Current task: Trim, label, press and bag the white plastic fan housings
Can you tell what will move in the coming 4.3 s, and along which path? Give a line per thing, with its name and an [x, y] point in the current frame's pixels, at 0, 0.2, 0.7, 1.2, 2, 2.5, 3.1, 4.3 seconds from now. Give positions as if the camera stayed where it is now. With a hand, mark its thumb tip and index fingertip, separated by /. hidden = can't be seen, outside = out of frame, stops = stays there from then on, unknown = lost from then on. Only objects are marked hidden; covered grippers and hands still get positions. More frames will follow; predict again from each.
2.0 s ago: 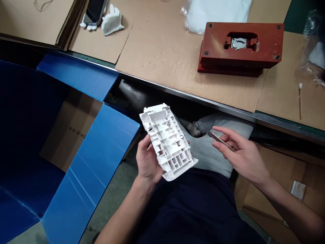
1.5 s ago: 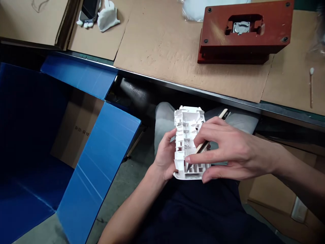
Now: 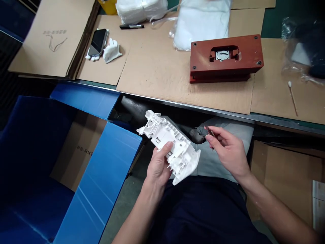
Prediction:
white plastic fan housing: [169, 146] [157, 140] [147, 142] [147, 143] [146, 143] [145, 142] [138, 137] [187, 192]
beige utility knife: [213, 136] [213, 144] [202, 151] [202, 150] [199, 155] [198, 159] [215, 158] [226, 128]
left hand: [172, 142]/[169, 137] [169, 142]/[158, 130] [162, 145]/[139, 131] [162, 145]/[140, 131] [161, 144]/[141, 131] [162, 144]/[140, 132] [155, 142]/[133, 126] [164, 153]/[200, 161]
right hand: [207, 137]/[205, 129] [204, 144]/[202, 133] [189, 156]/[192, 143] [189, 156]/[195, 140] [185, 162]/[191, 145] [183, 166]/[188, 149] [195, 161]/[205, 158] [208, 161]/[197, 139]

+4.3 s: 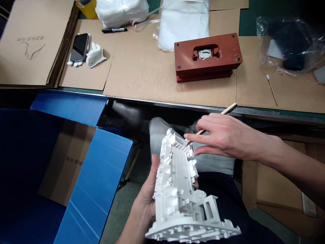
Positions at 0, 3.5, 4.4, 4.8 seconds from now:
white plastic fan housing: [179, 190] [223, 175] [188, 157] [191, 161]
beige utility knife: [212, 123] hidden [207, 156] [209, 151]
left hand: [154, 154]/[191, 158] [200, 144]/[231, 144] [178, 143]/[186, 137] [176, 143]/[192, 140]

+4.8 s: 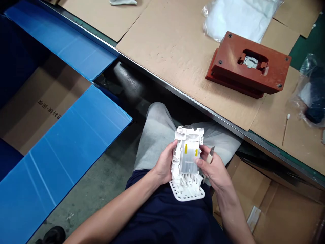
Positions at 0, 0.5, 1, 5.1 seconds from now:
white plastic fan housing: [187, 164] [185, 165] [180, 168] [254, 79]
beige utility knife: [209, 161] [206, 162] [196, 174] [243, 158]
metal plate with yellow marks: [189, 157] [188, 157] [181, 164] hidden
left hand: [179, 140]/[195, 143] [180, 142]/[190, 144] [187, 176]/[176, 143] [269, 64]/[259, 59]
right hand: [195, 159]/[195, 144] [192, 159]/[187, 152] [184, 169]/[183, 161] [247, 142]/[236, 137]

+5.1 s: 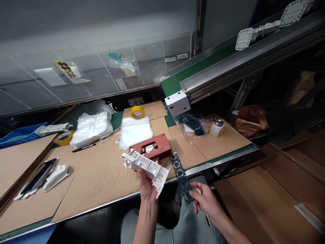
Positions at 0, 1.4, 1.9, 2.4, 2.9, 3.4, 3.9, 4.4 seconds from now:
white plastic fan housing: [147, 169] [150, 233] outside outside outside outside outside outside
beige utility knife: [202, 200] [211, 216] outside outside outside outside outside [188, 218]
strip of dark ring labels: [181, 176] [170, 176] stops
dark square ring label: hidden [192, 201] outside outside outside outside outside outside
left hand: [140, 168]/[145, 157] [149, 233]/[147, 225] outside outside outside outside outside outside
right hand: [188, 189]/[188, 187] [198, 210]/[197, 211] outside/[167, 229] outside/[163, 234] outside/[163, 234] outside/[161, 235] outside [173, 218]/[175, 204]

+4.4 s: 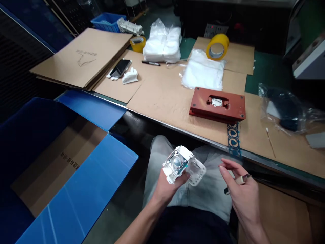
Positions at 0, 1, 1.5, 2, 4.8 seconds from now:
white plastic fan housing: [182, 166] [233, 79] [229, 77] [226, 76] [157, 175]
beige utility knife: [238, 182] hidden hidden hidden [188, 119]
right hand: [220, 170]/[221, 161] [237, 77]/[244, 51] [231, 84]/[228, 59] [229, 86]/[224, 62] [170, 125]/[176, 121]

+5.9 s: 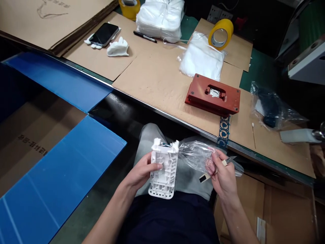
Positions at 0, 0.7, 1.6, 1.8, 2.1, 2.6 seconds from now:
white plastic fan housing: [164, 169] [171, 174] [170, 164] [169, 162] [177, 158] [181, 164]
beige utility knife: [214, 171] [210, 178] [186, 194] [185, 191] [199, 174] [209, 172]
clear plastic bag: [203, 156] [209, 157] [184, 148] [179, 148] [172, 146] [182, 156]
left hand: [164, 165]/[166, 151] [178, 167]/[175, 155] [163, 151]/[163, 151] [157, 148]/[158, 150] [162, 151]/[159, 161] [172, 155]/[173, 158]
right hand: [213, 152]/[210, 152] [199, 180]/[206, 187] [172, 196]/[170, 189] [179, 184]/[175, 186] [187, 166]/[189, 168] [194, 163]/[191, 159]

